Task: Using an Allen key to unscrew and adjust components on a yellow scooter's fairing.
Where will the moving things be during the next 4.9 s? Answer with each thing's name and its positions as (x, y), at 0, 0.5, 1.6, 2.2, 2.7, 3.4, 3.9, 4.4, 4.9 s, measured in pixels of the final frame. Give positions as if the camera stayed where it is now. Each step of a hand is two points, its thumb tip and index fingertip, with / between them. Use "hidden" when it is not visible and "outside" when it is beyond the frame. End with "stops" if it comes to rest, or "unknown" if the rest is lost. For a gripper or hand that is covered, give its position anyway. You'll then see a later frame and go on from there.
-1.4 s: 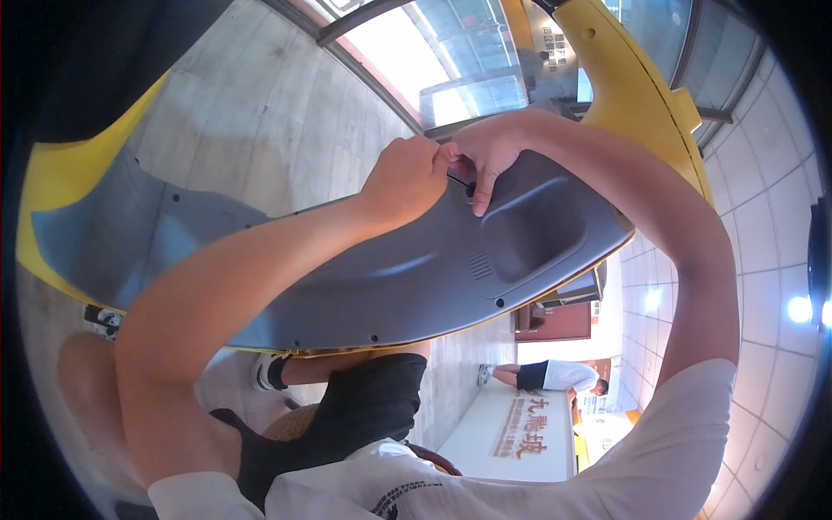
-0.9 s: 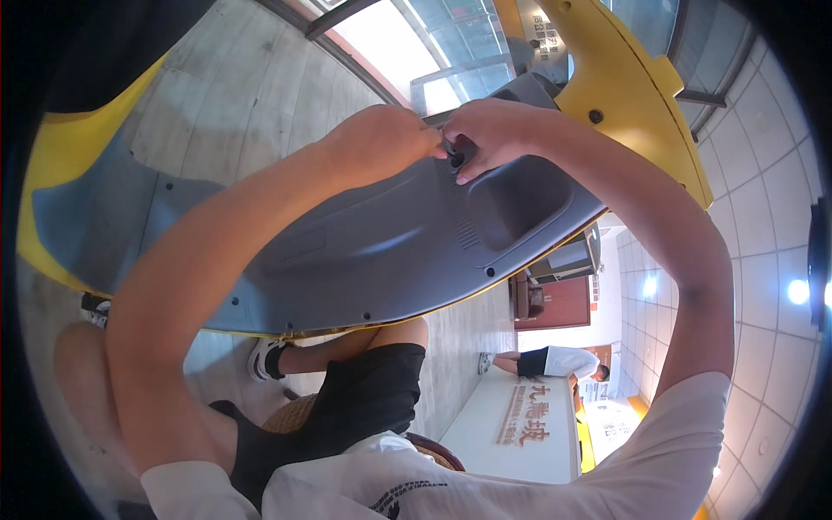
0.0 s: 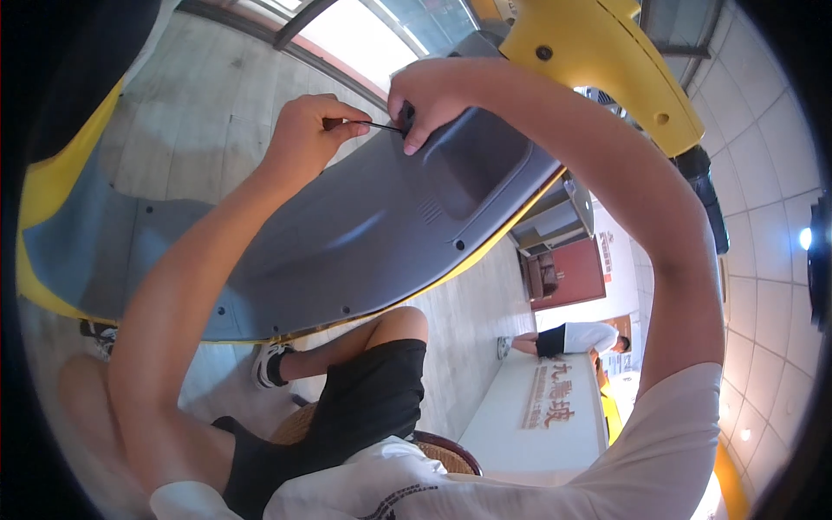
black Allen key: (374, 125) (377, 126) (365, 123) (363, 123) (370, 126) (344, 124) (332, 118) (332, 113) (363, 106)
left hand: (361, 124)/(354, 120) (361, 112)/(357, 111) (347, 127)/(349, 116) (356, 110)/(350, 132) (351, 119)/(343, 124) (335, 106)/(329, 128) (322, 103)/(319, 113) (330, 98)/(319, 107) (336, 91)/(327, 99)
right hand: (413, 152)/(404, 125) (408, 147)/(401, 126) (389, 140)/(378, 129) (378, 141)/(376, 126) (368, 143)/(383, 134) (364, 124)/(349, 117) (361, 120)/(341, 114) (355, 119)/(339, 115) (370, 107)/(350, 99)

